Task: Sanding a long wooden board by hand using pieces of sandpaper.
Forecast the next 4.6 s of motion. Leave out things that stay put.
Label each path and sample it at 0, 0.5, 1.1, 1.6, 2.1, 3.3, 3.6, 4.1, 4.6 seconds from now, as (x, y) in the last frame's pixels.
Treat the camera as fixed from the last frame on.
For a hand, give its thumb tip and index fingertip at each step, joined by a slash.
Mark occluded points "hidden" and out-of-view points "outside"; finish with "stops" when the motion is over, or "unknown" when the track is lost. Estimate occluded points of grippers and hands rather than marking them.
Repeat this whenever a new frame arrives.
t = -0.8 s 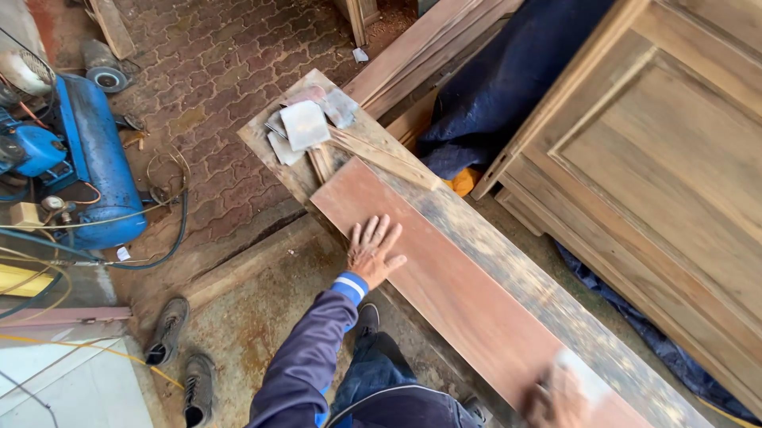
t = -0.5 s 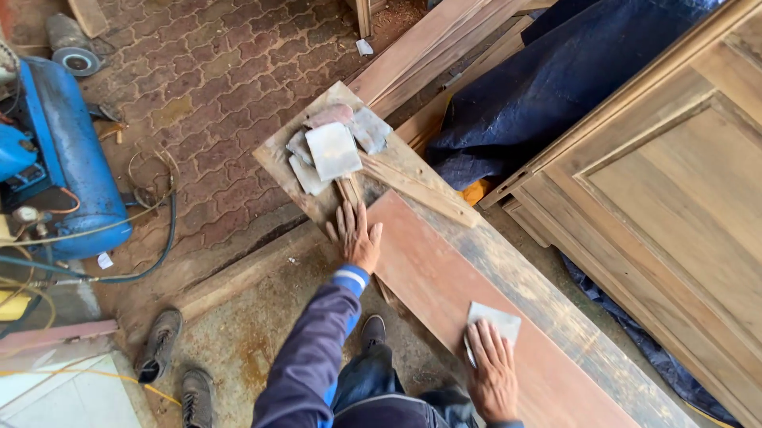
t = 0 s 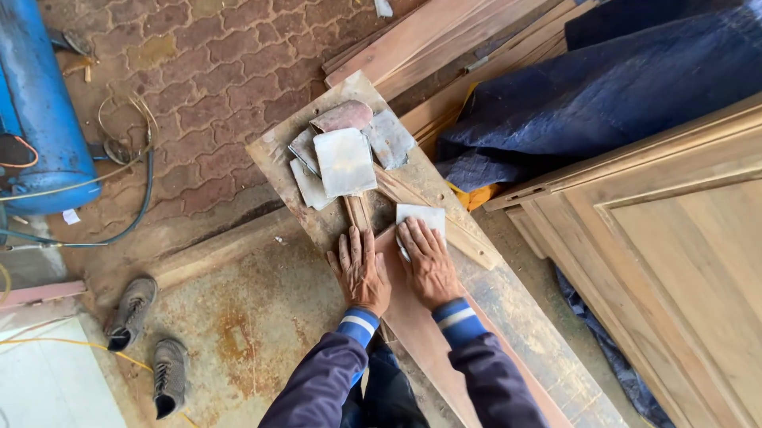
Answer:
folded grey sandpaper piece: (420, 228) (420, 230) (396, 221) (407, 220) (412, 276) (430, 347) (404, 287) (402, 280) (408, 252)
left hand: (380, 254)/(366, 229) (377, 251)/(363, 224) (369, 252)/(355, 225) (364, 249)/(346, 226) (358, 249)/(344, 226) (424, 231)/(419, 213) (428, 229)/(423, 211) stops
right hand: (408, 259)/(407, 229) (408, 262)/(404, 233) (387, 253)/(380, 224) (399, 253)/(390, 224) (405, 315)/(395, 278) (383, 342)/(415, 321) (368, 308)/(392, 275) (370, 307)/(397, 273) (369, 284)/(404, 250)

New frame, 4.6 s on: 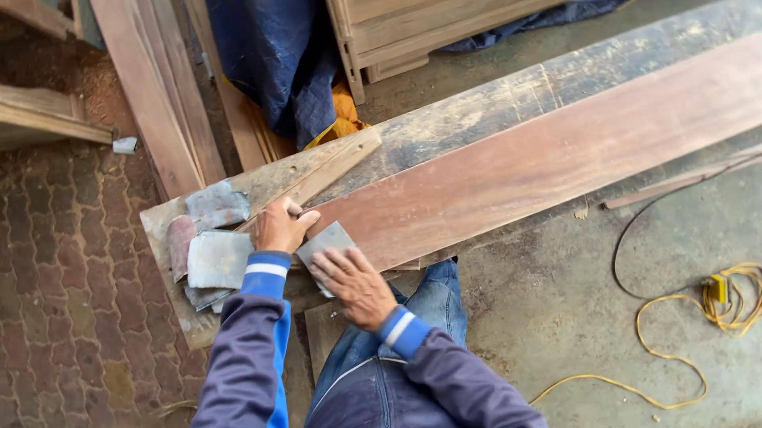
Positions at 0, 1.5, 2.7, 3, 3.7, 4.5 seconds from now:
folded grey sandpaper piece: (327, 252) (692, 139) (655, 174) (531, 206) (663, 136) outside
left hand: (317, 217)/(300, 219) (380, 239)/(387, 229) (431, 237)/(436, 203) (430, 233)/(435, 201) (569, 167)/(568, 128) (565, 167)/(560, 128)
right hand: (351, 297)/(322, 257) (655, 146)/(653, 141) (626, 182)/(638, 165) (502, 226)/(511, 201) (646, 158)/(645, 131) (753, 71)/(760, 60)

